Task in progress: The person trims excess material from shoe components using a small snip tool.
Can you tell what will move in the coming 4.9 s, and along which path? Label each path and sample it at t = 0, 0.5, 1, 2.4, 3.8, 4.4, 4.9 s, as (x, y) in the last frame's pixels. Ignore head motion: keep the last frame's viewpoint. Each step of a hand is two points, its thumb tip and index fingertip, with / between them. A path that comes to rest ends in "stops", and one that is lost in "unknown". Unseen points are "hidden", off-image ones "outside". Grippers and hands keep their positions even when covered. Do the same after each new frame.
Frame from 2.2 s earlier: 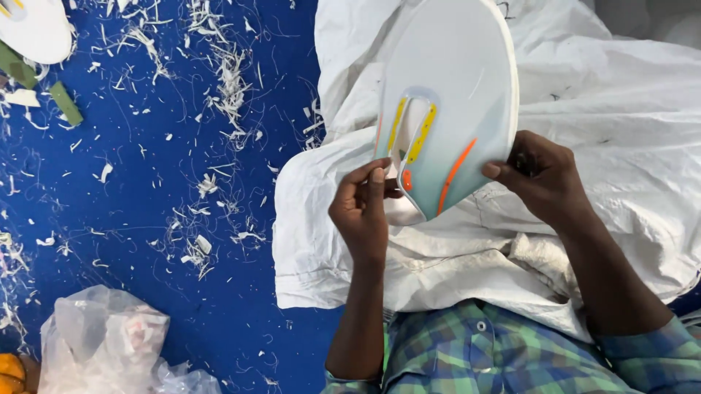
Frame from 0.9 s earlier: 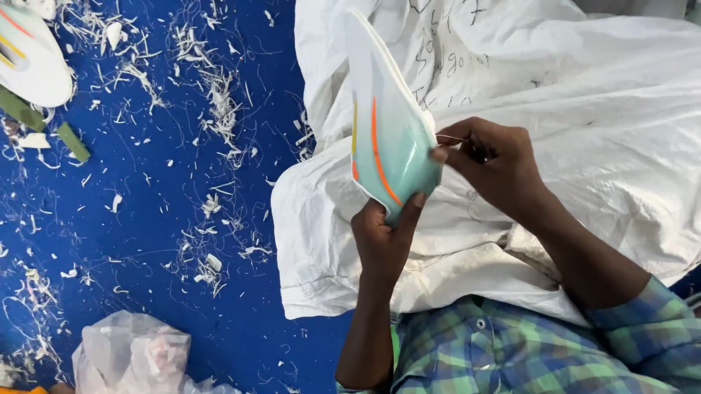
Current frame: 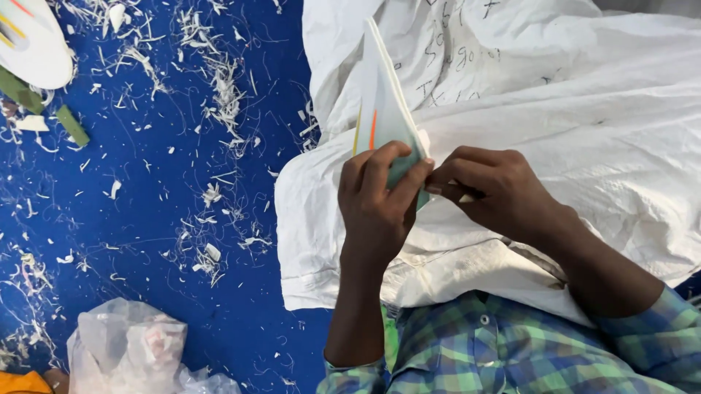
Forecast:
mint and white shoe upper: (386, 120) (379, 133) (383, 143) (385, 143) (391, 128) (380, 139) (379, 139)
small black thread snips: (451, 190) (457, 173) (430, 172) (434, 170) hidden (447, 176) (447, 171)
left hand: (424, 175)/(428, 158) (401, 169)/(391, 165) (395, 171)/(386, 181) (405, 178)/(398, 189) (360, 197)/(350, 175) (350, 196)/(342, 172) (360, 194)/(354, 179)
right hand: (438, 195)/(433, 182) (445, 183)/(438, 148) (414, 185)/(414, 165) (421, 184)/(425, 155) (506, 127)/(488, 141) (418, 188)/(427, 163) (450, 158)/(450, 159)

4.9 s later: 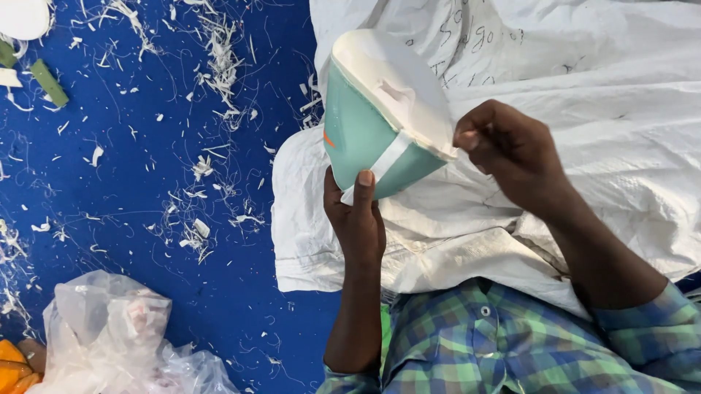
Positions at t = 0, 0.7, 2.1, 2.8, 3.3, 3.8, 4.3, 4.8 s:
mint and white shoe upper: (388, 116) (390, 117) (429, 98) (433, 103) (434, 103) (431, 116) (403, 130) (388, 130)
small black thread snips: (460, 155) (459, 148) (452, 158) (431, 159) (457, 148) (523, 135) (515, 147) (506, 159)
left hand: (364, 176)/(357, 159) (389, 175)/(376, 161) (410, 165)/(409, 159) (399, 167)/(394, 163) (396, 167)/(388, 166) (378, 192)/(368, 187) (437, 192)/(412, 173) (413, 179)/(394, 169)
right hand: (465, 141)/(465, 142) (438, 151)/(452, 142) (442, 173)/(441, 144) (434, 175)/(429, 147) (445, 155)/(450, 130) (481, 137)/(485, 126) (504, 129)/(514, 130) (477, 174)/(470, 133)

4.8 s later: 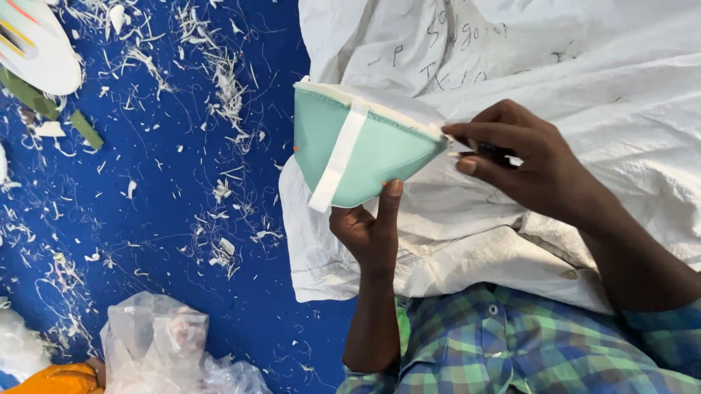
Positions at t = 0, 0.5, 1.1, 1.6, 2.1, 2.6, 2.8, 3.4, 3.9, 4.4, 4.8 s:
mint and white shoe upper: (367, 140) (379, 136) (372, 135) (372, 139) (376, 135) (382, 135) (384, 136) (384, 133) (384, 134) (361, 141) (364, 161)
small black thread snips: (484, 154) (490, 139) (488, 167) (476, 156) (472, 142) (471, 137) (471, 136) (477, 139) (479, 136) (501, 113) (481, 154)
left hand: (396, 184)/(378, 176) (417, 186)/(401, 178) (407, 180)/(390, 171) (410, 181)/(393, 174) (416, 185)/(396, 173) (423, 189)/(409, 178) (424, 190)/(410, 178) (421, 190)/(408, 181) (423, 193)/(406, 179) (354, 187)/(338, 176) (374, 196)/(359, 180)
right hand: (458, 172)/(445, 133) (455, 137)/(468, 130) (467, 187)/(456, 145) (452, 169)/(447, 127) (448, 152)/(447, 115) (444, 158)/(456, 130) (446, 150)/(458, 132) (449, 148)/(459, 139) (451, 147)/(461, 137) (472, 130)/(482, 62) (449, 174)/(446, 140)

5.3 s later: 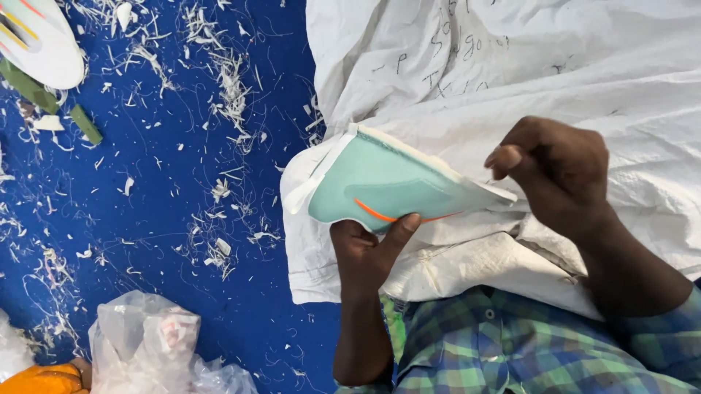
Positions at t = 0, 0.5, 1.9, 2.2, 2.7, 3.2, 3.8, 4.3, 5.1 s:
mint and white shoe upper: (394, 181) (372, 150) (386, 136) (457, 144) (515, 98) (501, 105) (522, 102) (537, 93) (439, 92)
small black thread snips: hidden hidden hidden hidden (657, 61) (634, 75) (653, 71) (664, 74) (510, 146)
left hand: (415, 220)/(403, 201) (450, 223)/(438, 190) (444, 163)/(430, 171) (274, 209)/(271, 217) (215, 220)/(223, 218) (450, 171)/(367, 104) (410, 172)/(385, 135) (354, 159)/(348, 145) (478, 210)/(415, 147)
right hand: (499, 153)/(502, 163) (454, 212)/(465, 205) (438, 223)/(436, 180) (529, 163)/(531, 136) (640, 55)/(609, 50) (616, 77)/(580, 51) (635, 72)/(601, 60) (643, 74)/(615, 56) (482, 157)/(475, 136)

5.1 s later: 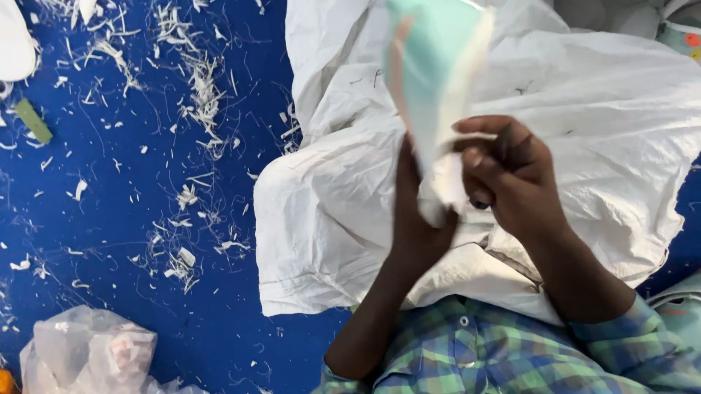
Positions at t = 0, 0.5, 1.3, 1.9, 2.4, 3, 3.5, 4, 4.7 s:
mint and white shoe upper: (433, 93) (433, 130) (428, 144) (426, 133) (426, 134) (428, 143) (417, 149) (440, 93) (333, 97)
small black thread snips: (498, 148) (549, 131) (498, 145) (436, 169) (429, 171) (435, 176) (476, 189) hidden hidden
left hand: (464, 211)/(406, 146) (388, 208)/(377, 165) (433, 159)/(430, 157) (426, 154)/(421, 161) (419, 154)/(420, 160) (238, 166)/(191, 157) (365, 142)/(361, 138) (380, 163)/(384, 122) (275, 160)/(309, 96)
right hand: (471, 157)/(466, 137) (509, 125)/(535, 78) (480, 150)/(490, 109) (443, 174)/(444, 168) (436, 175)/(441, 173) (430, 196)/(431, 160) (461, 196)/(459, 183) (503, 102)/(502, 82) (454, 172)/(450, 169)

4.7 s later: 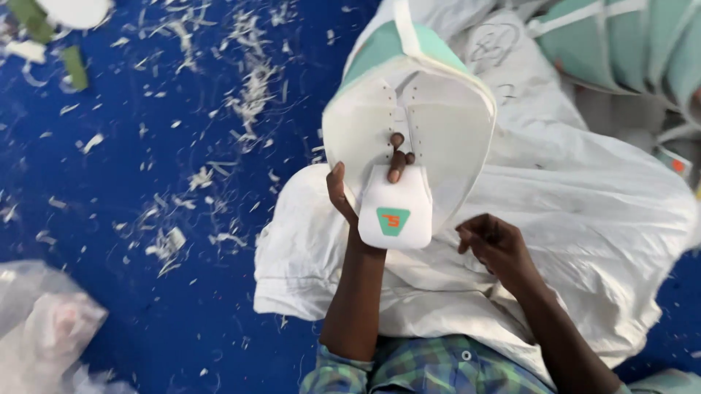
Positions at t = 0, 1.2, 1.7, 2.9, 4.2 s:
mint and white shoe upper: (407, 131) (464, 186) (513, 270) hidden hidden
mint and white shoe upper: (679, 162) (679, 162) (679, 162) outside (431, 158)
left hand: (339, 167)/(384, 124) (410, 210)/(415, 190) (367, 178)/(401, 162) (389, 184)/(408, 170) (425, 225)/(409, 201)
right hand: (469, 232)/(465, 228) (518, 207)/(521, 192) (575, 243)/(578, 220) outside (550, 228)/(554, 200)

